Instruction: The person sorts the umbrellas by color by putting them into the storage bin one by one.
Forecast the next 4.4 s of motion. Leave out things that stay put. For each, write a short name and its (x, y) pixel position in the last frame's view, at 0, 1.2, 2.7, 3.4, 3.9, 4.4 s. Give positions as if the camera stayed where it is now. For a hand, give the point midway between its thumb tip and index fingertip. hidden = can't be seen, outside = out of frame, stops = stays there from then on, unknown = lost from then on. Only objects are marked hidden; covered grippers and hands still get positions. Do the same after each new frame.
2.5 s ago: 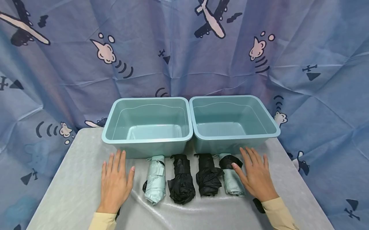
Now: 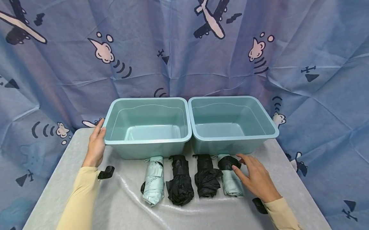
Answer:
right hand: (240, 161) (240, 161) (240, 168) (232, 169) (228, 171) (226, 171)

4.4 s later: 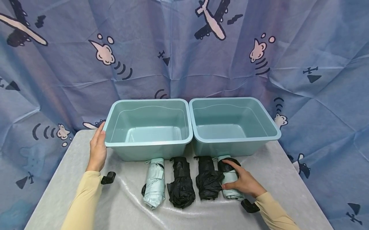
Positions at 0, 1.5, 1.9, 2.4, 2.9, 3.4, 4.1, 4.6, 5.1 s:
light blue folded umbrella with black band: (231, 177) (238, 173) (228, 164) (216, 154) (195, 139) (172, 122) (155, 115) (150, 116) (152, 119)
right hand: (228, 173) (239, 166) (229, 159) (218, 149) (195, 132) (172, 114) (155, 108) (149, 111) (151, 115)

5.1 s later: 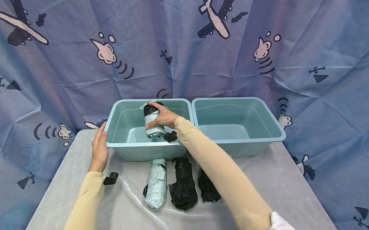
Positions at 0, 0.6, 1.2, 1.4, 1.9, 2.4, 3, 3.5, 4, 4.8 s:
light blue folded umbrella with black band: (154, 119) (149, 124) (138, 126) (135, 126) (128, 127) (124, 127) (125, 129) (130, 134) stops
right hand: (153, 115) (149, 117) (139, 119) (136, 119) (129, 120) (126, 121) (126, 123) (126, 126) (130, 120) (137, 112)

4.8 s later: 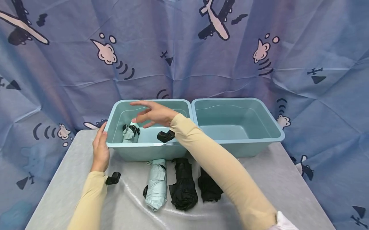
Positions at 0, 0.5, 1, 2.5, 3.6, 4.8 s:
black folded umbrella: (209, 183) (209, 183) (209, 183) (209, 183) (209, 179) (217, 180)
right hand: (138, 112) (153, 119) (176, 133) (216, 169) (208, 173) (216, 175)

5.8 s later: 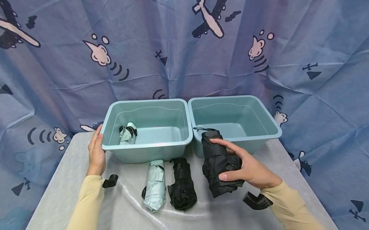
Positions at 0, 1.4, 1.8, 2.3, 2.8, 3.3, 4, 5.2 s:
black folded umbrella: (219, 163) (208, 118) (203, 120) (202, 123) (202, 125) (202, 127) (201, 131) (201, 131)
right hand: (221, 155) (208, 114) (203, 117) (201, 121) (201, 125) (202, 126) (204, 123) (216, 130)

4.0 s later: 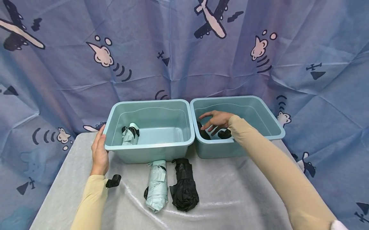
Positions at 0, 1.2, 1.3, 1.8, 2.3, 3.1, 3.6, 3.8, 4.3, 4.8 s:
right hand: (206, 124) (218, 131) (217, 137) (208, 163) (200, 172) (186, 176) (183, 175) (182, 174) (184, 176) (189, 174)

